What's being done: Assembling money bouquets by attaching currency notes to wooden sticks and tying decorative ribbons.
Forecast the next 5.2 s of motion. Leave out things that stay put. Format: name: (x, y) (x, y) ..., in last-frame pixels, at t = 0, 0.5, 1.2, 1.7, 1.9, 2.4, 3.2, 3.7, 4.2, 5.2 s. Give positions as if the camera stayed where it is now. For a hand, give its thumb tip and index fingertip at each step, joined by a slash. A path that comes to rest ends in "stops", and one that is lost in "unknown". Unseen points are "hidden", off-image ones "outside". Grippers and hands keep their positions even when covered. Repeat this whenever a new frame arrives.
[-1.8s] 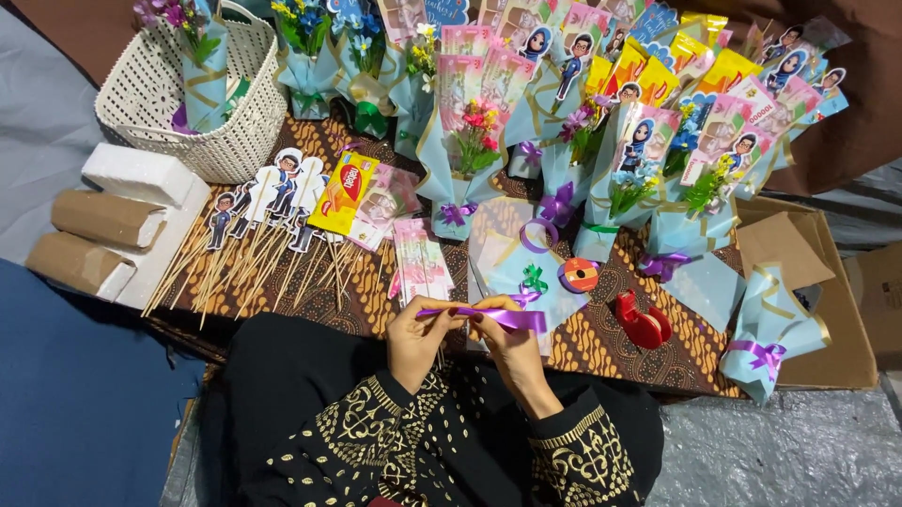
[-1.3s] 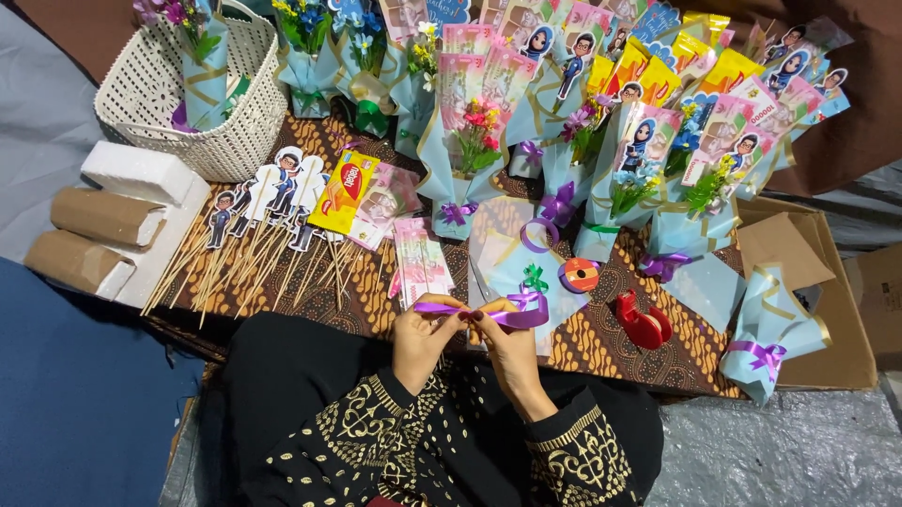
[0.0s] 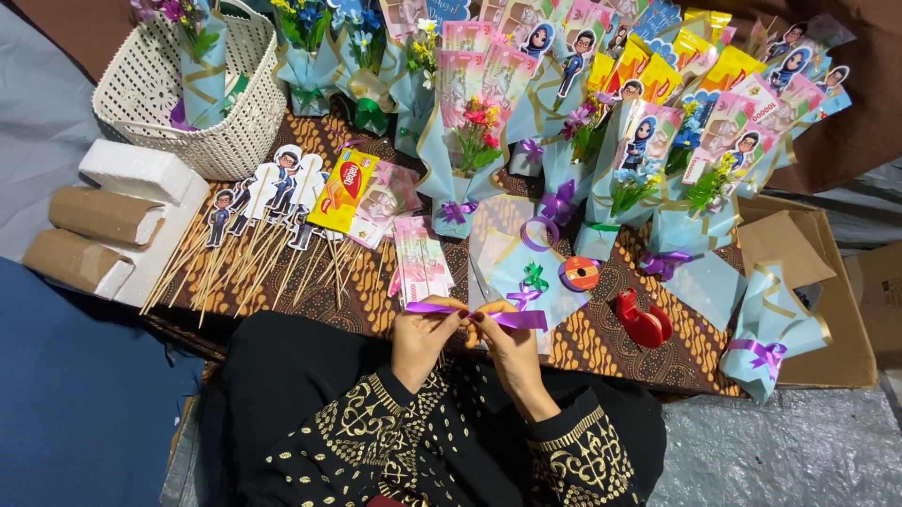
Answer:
purple ribbon strip: (475, 314) (472, 310) (462, 314) (455, 314) (451, 315) (451, 315) (443, 308) (433, 299) (431, 299) (442, 297)
left hand: (463, 313)/(465, 308) (451, 305)/(453, 301) (462, 315)/(463, 312) (472, 318)/(462, 311) (468, 317)/(457, 314) (471, 319)/(469, 311) (461, 309)/(459, 303) (449, 301)/(449, 298) (445, 297)/(448, 294) (436, 291)/(449, 290)
right hand: (471, 314)/(473, 315) (483, 314)/(486, 314) (478, 317)/(479, 319) (483, 317)/(486, 323) (481, 318)/(485, 327) (487, 315)/(487, 329) (484, 319)/(485, 318) (486, 316)/(481, 321) (497, 312)/(494, 313) (531, 299)/(510, 302)

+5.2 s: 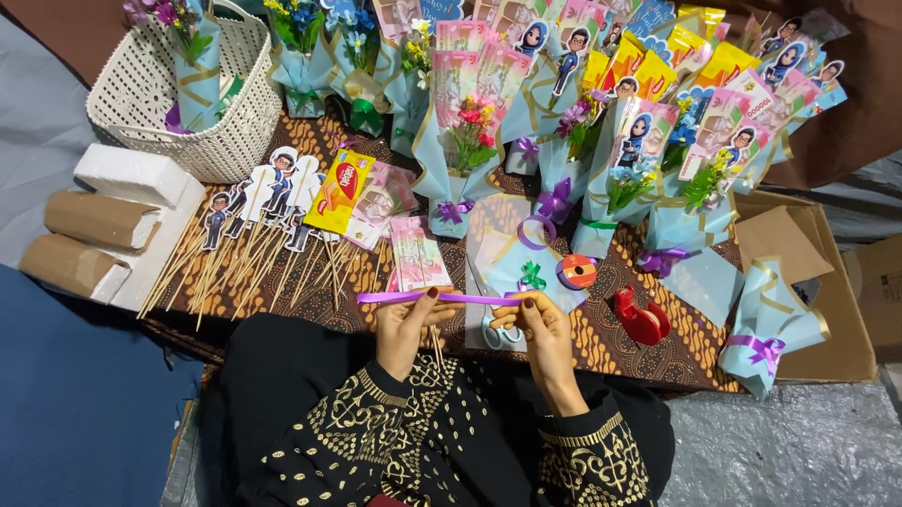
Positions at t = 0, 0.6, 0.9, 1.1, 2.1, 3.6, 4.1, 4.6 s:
purple ribbon strip: (440, 297) (438, 292) (441, 290) (442, 289) (469, 286) (470, 308) stops
left hand: (434, 291)/(447, 290) (424, 294)/(436, 293) (421, 284)/(435, 286) (421, 283)/(433, 284) (417, 277)/(430, 277) (464, 310)/(464, 301) (456, 299)/(457, 295) (455, 304)/(461, 299)
right hand: (529, 299)/(508, 302) (523, 295)/(504, 301) (527, 294)/(509, 299) (527, 296)/(509, 300) (551, 288)/(537, 285) (469, 309)/(469, 308) (475, 307)/(475, 310) (485, 313)/(485, 316)

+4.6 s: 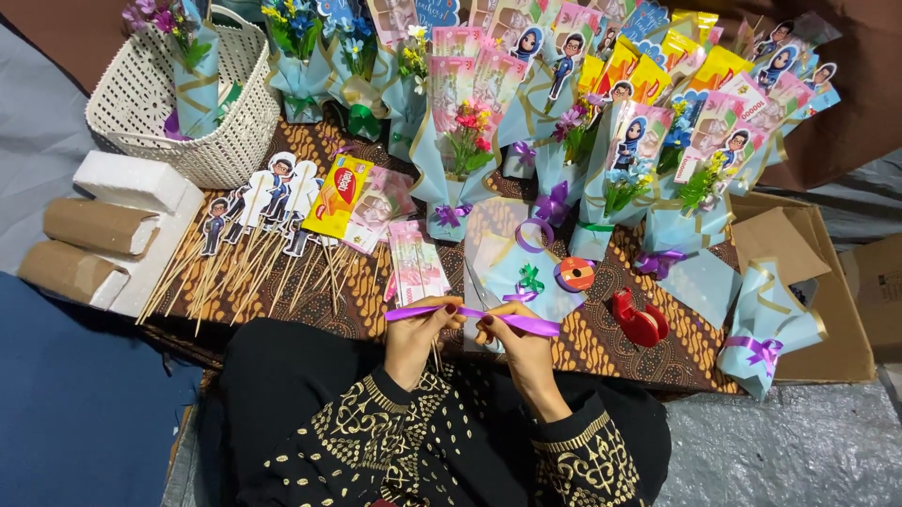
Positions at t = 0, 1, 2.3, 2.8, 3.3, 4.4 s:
purple ribbon strip: (471, 313) (453, 300) (454, 304) (449, 313) (453, 310) (463, 350)
left hand: (453, 308)/(458, 303) (441, 294)/(448, 291) (412, 281)/(435, 296) (420, 285)/(439, 294) (424, 286)/(442, 294) (454, 307)/(461, 332)
right hand: (482, 316)/(482, 319) (523, 315)/(509, 316) (532, 301)/(529, 300) (529, 298)/(523, 295) (536, 289)/(531, 291) (498, 302)/(490, 315)

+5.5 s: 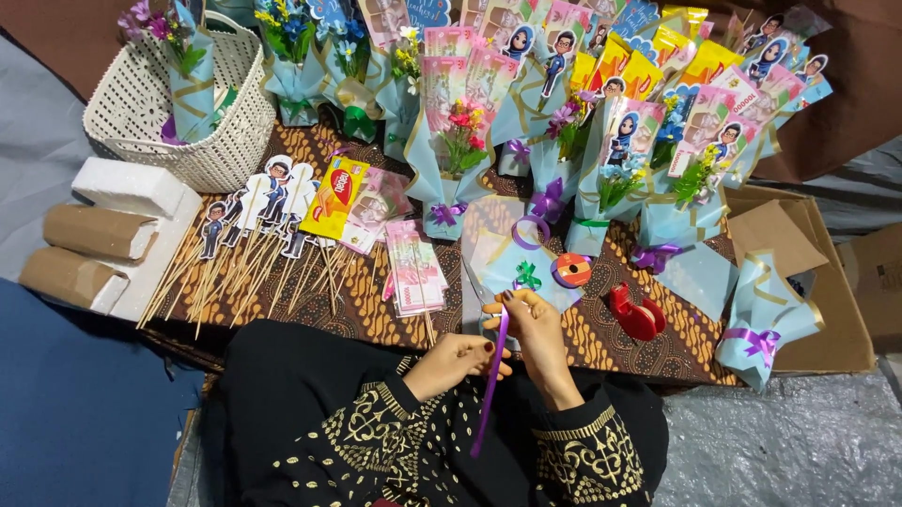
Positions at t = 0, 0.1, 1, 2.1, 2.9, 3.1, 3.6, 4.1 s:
purple ribbon strip: (492, 377) (491, 378) (480, 357) (445, 307) (397, 281) (363, 265) (439, 301) (451, 316)
left hand: (497, 351)/(507, 358) (497, 361)/(506, 362) (484, 349)/(493, 356) (446, 305)/(456, 305) (402, 283)/(412, 277) (368, 266)/(379, 261) (438, 295)/(448, 295) (453, 307)/(459, 314)
right hand: (507, 297)/(500, 300) (508, 294)/(501, 299) (489, 310)/(490, 311) (451, 326)/(451, 327) (450, 339)/(446, 338) (453, 345)/(452, 344) (460, 330)/(448, 307) (457, 329)/(448, 333)

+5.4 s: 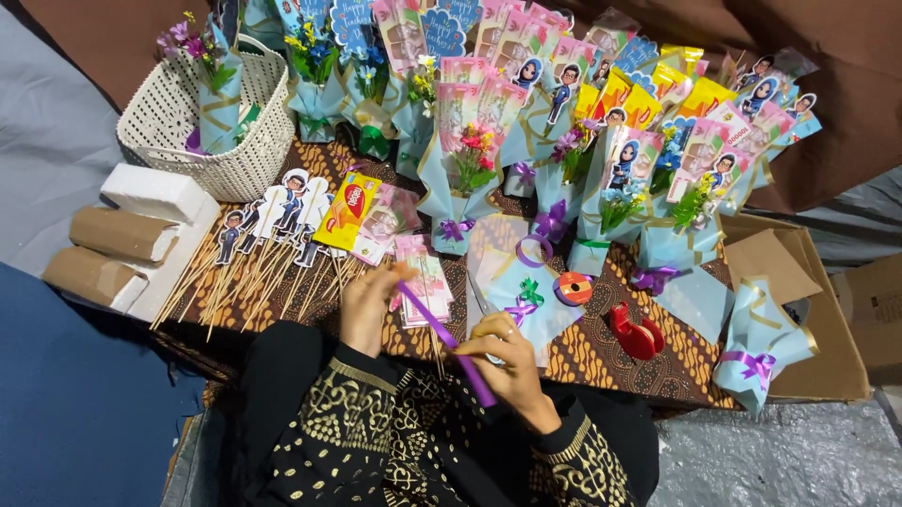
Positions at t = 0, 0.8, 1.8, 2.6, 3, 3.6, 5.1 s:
purple ribbon strip: (450, 342) (482, 339) (484, 314) (482, 314) (474, 313) stops
left hand: (394, 273)/(406, 269) (480, 337)/(484, 328) (474, 321)/(475, 324) (473, 328)/(476, 330) (461, 308)/(466, 311) (455, 308)/(462, 309) (450, 304)/(456, 307)
right hand: (462, 351)/(458, 353) (492, 321)/(492, 321) (483, 321)/(482, 321) (482, 323)/(482, 325) (493, 317)/(494, 313) (489, 321)/(488, 307) (499, 312)/(489, 305)

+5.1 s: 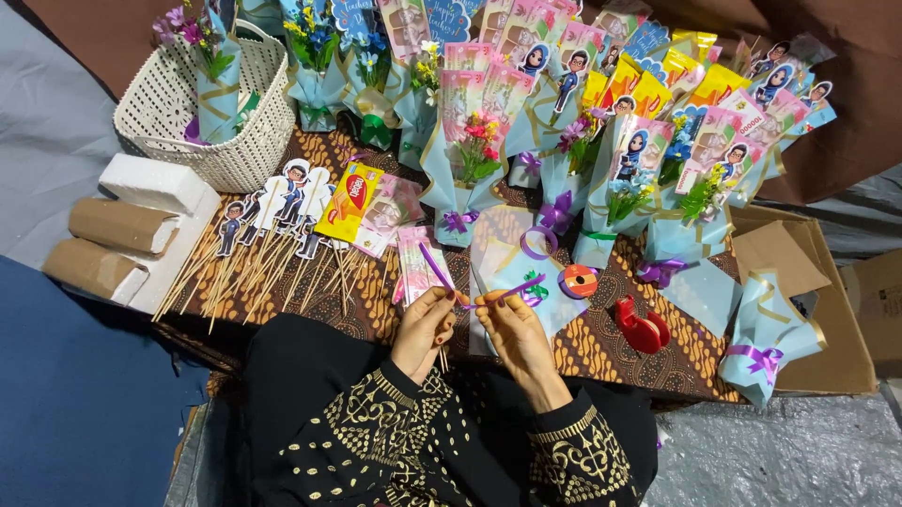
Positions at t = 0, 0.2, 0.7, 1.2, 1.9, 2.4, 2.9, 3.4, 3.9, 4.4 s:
purple ribbon strip: (469, 304) (465, 304) (460, 290) (474, 286) (514, 277) (498, 280) (501, 281) (528, 271) (528, 276) (518, 272)
left hand: (450, 294)/(456, 297) (450, 295)/(456, 297) (451, 302)/(452, 311) (467, 310)/(468, 306) (499, 297)/(501, 298) (485, 299)/(489, 294) (490, 293)/(492, 297) (519, 306)/(516, 296) (517, 309)/(514, 302) (509, 298)/(507, 294)
right hand: (500, 302)/(490, 294) (493, 301)/(486, 299) (461, 303)/(452, 306) (472, 308)/(470, 296) (513, 293)/(511, 286) (498, 293)/(498, 289) (499, 295)/(500, 294) (518, 283)/(521, 277) (530, 272)/(533, 271) (519, 278)/(513, 275)

